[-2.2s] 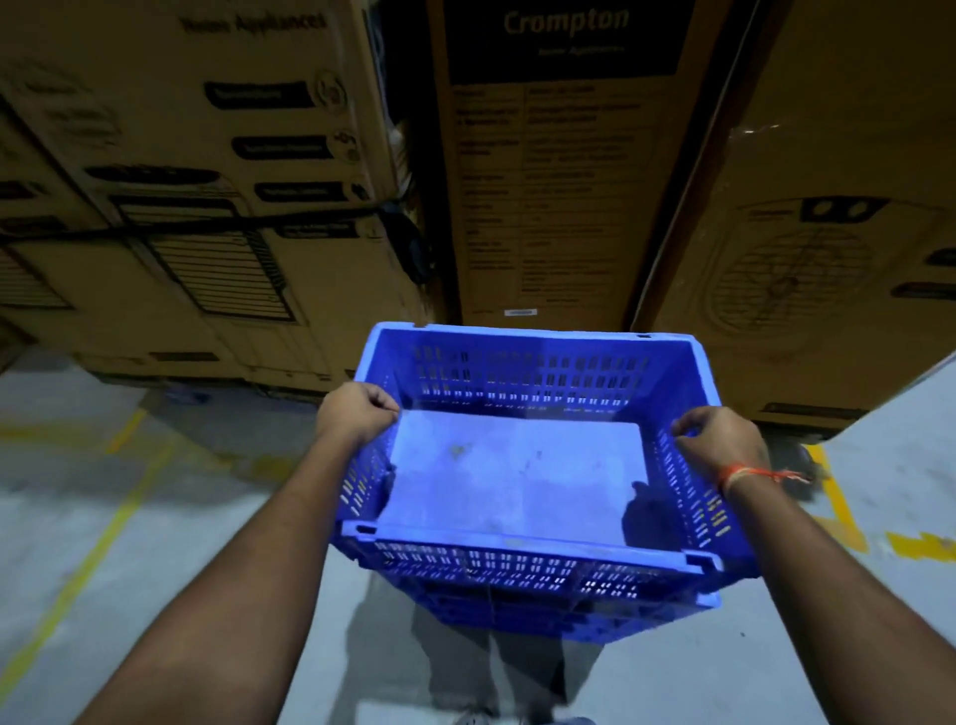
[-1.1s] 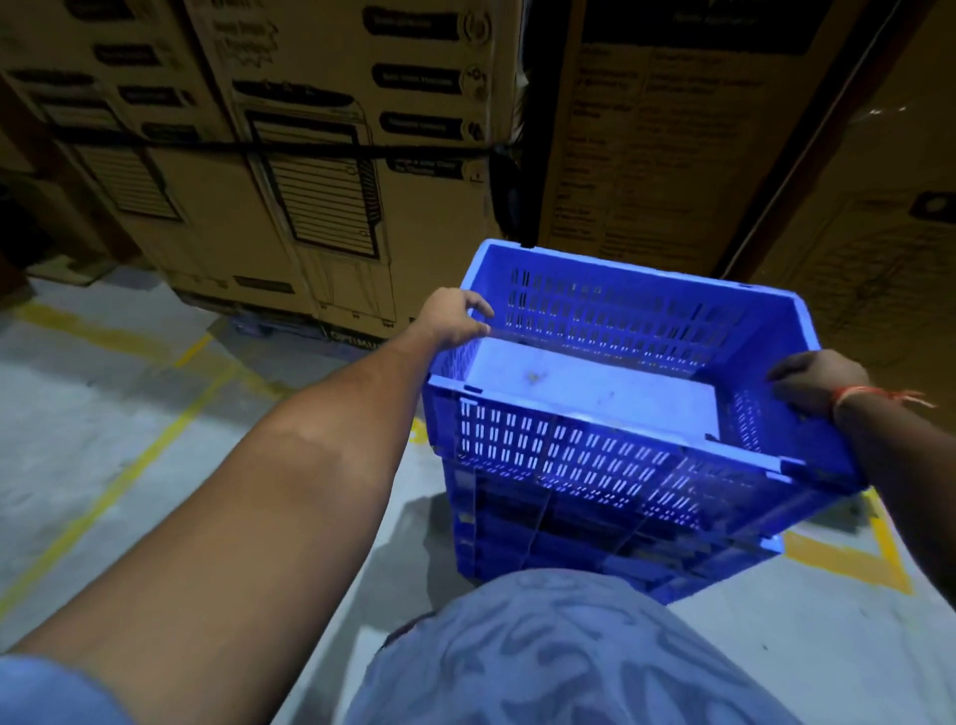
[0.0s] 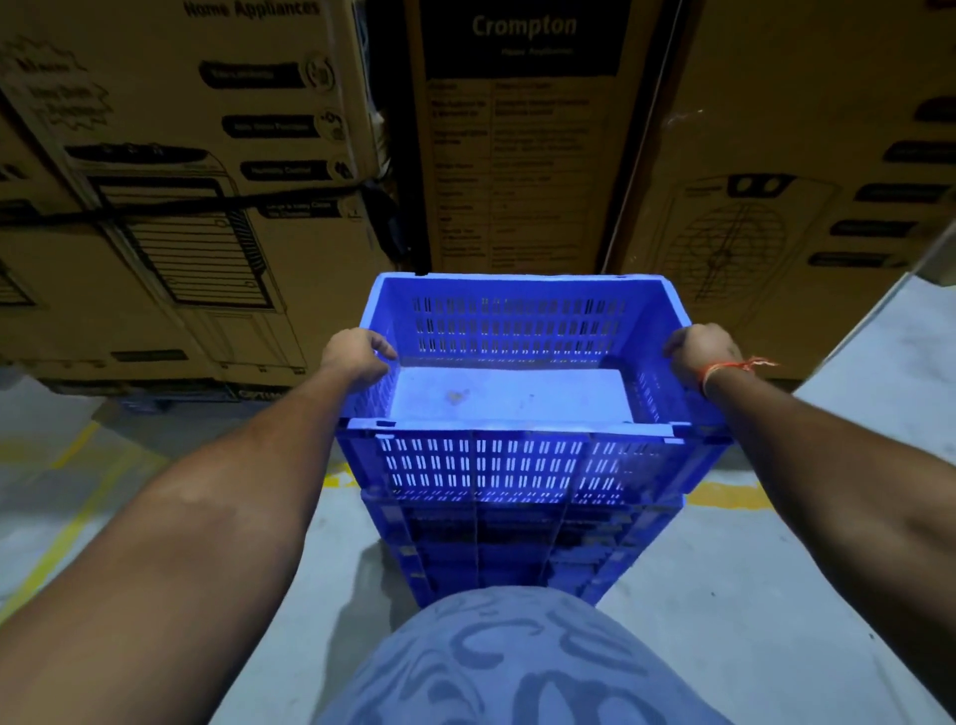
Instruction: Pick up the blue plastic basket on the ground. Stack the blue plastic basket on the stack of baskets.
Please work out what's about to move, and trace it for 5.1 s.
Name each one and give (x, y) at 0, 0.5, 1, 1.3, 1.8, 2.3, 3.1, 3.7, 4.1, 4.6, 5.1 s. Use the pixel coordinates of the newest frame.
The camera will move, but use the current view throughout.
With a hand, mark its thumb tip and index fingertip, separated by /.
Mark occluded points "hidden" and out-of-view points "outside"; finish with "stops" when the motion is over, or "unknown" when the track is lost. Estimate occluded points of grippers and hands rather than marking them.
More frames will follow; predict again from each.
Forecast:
blue plastic basket with solid bottom: (523, 389) (526, 385) (525, 376) (525, 376) (522, 372) (513, 371) (515, 374) (509, 372) (509, 372) (509, 372) hidden
left hand: (380, 368)/(389, 364) (379, 368)/(388, 362) (381, 363)/(393, 359) (380, 364)/(393, 359) (377, 364)/(393, 360) (380, 361)/(390, 356) (380, 363)/(390, 358) (549, 335)/(550, 320) (813, 413)/(831, 398) outside outside
right hand: (679, 360)/(664, 355) (674, 361)/(653, 353) (667, 368)/(657, 358) (668, 369)/(656, 360) (669, 370)/(658, 361) (666, 369)/(655, 363) (661, 368)/(655, 361) (670, 369)/(673, 357) (913, 517)/(911, 492) outside outside

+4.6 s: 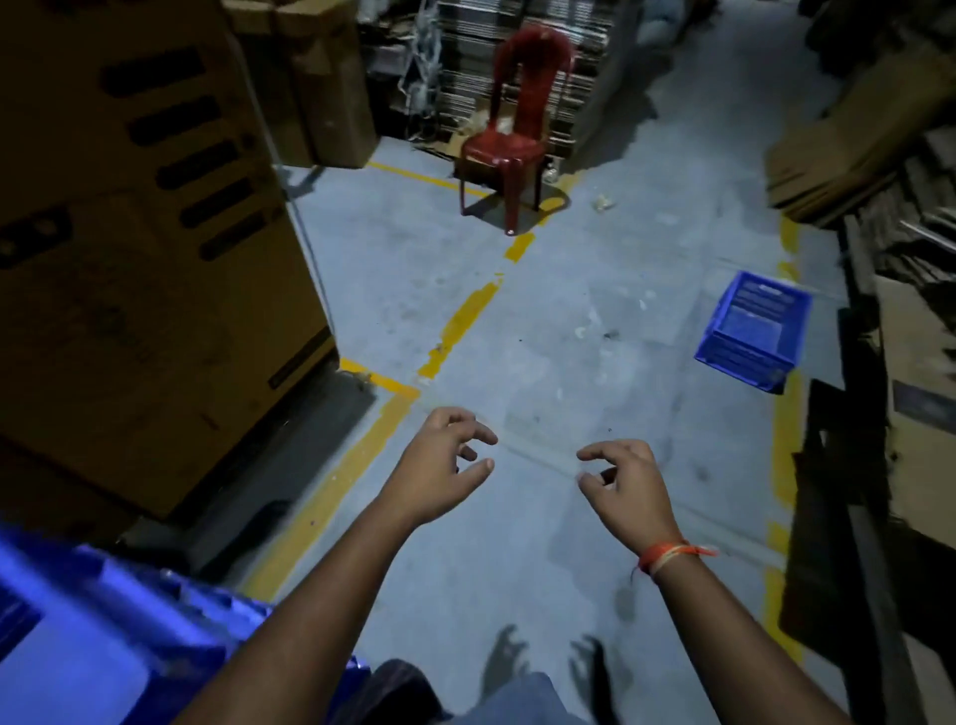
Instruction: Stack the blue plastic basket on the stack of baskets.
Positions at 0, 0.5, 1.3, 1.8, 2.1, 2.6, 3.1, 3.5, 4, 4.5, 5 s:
blue plastic basket with lattice bottom: (756, 329) (756, 329) (756, 329) (756, 329) (756, 329) (756, 329) (752, 329) (746, 333) (758, 292) (781, 246) (741, 267)
left hand: (489, 461)/(496, 445) (524, 303)/(534, 295) (659, 184)/(666, 182) (717, 154)/(725, 155) (766, 164)/(774, 164) (778, 223)/(779, 227) (765, 282)/(768, 285) (768, 288)/(774, 292) (791, 247)/(797, 247) (834, 202)/(842, 197) (833, 222)/(833, 226)
right hand: (587, 479)/(578, 461) (615, 348)/(612, 333) (723, 237)/(723, 226) (755, 217)/(755, 219) (782, 223)/(781, 218) (782, 275)/(789, 277) (760, 329)/(767, 334) (754, 344)/(762, 348) (770, 302)/(778, 301) (780, 241)/(793, 238) (707, 242)/(717, 244)

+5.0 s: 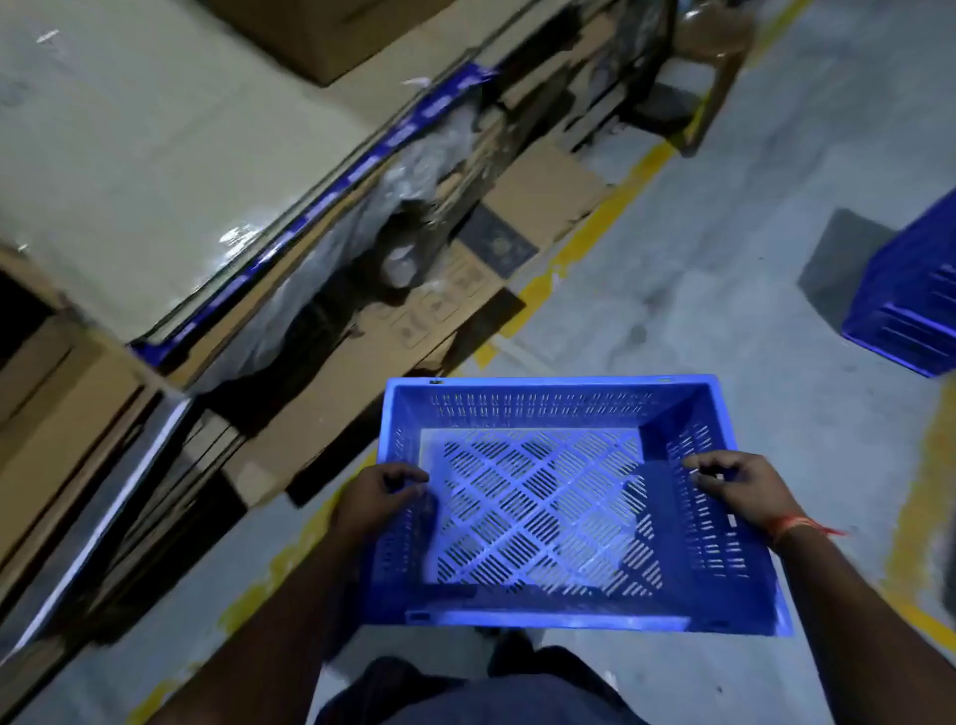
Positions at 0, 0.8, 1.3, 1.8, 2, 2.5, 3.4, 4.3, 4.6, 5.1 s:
blue plastic basket with lattice bottom: (560, 505) (752, 307) (829, 203) (873, 101) (896, 61) (935, 31) outside outside outside outside
left hand: (421, 491)/(428, 482) (643, 210)/(662, 203) (748, 97)/(766, 96) (802, 14)/(816, 13) outside outside outside outside outside outside
right hand: (701, 489)/(690, 473) (951, 328)/(944, 317) outside outside outside outside outside outside outside outside

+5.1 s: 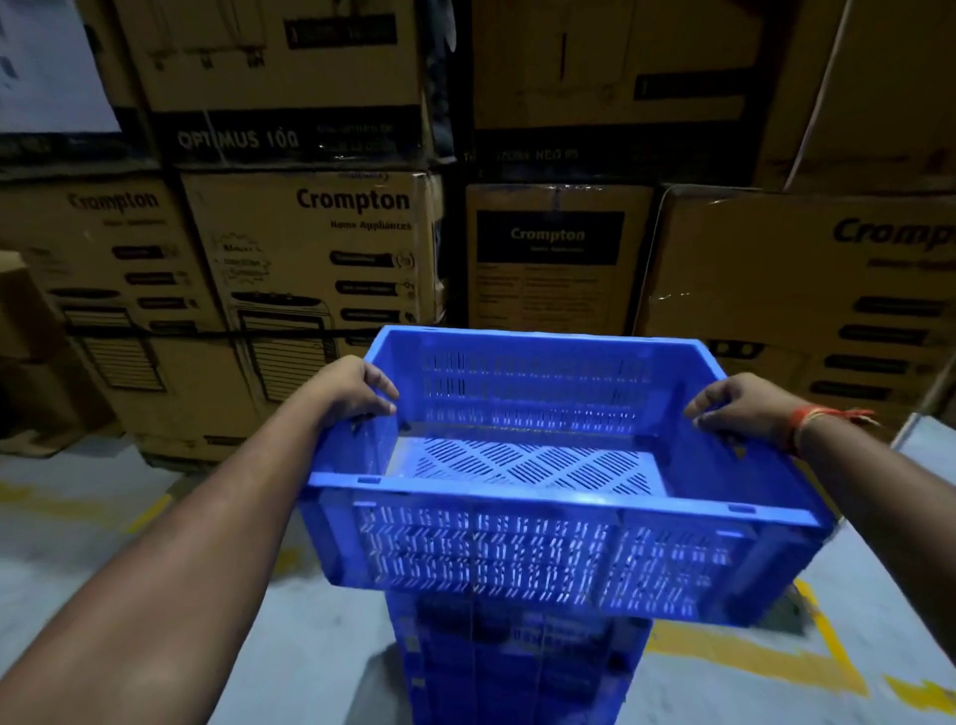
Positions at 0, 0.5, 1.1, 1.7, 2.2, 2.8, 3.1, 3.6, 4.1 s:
blue plastic basket with lattice bottom: (550, 475) (534, 431) (534, 424) stops
left hand: (390, 412)/(390, 403) (410, 388)/(411, 379) (420, 383)/(419, 374) (411, 389)/(412, 377) (417, 390)/(416, 377) (420, 387)/(421, 375) (421, 387)/(422, 374) (420, 387)/(418, 376) (426, 380)/(417, 373)
right hand: (708, 428)/(702, 425) (661, 399)/(655, 394) (662, 399)/(655, 391) (656, 398)/(648, 391) (656, 397)/(650, 389) (657, 398)/(651, 389) (656, 398)/(649, 389) stops

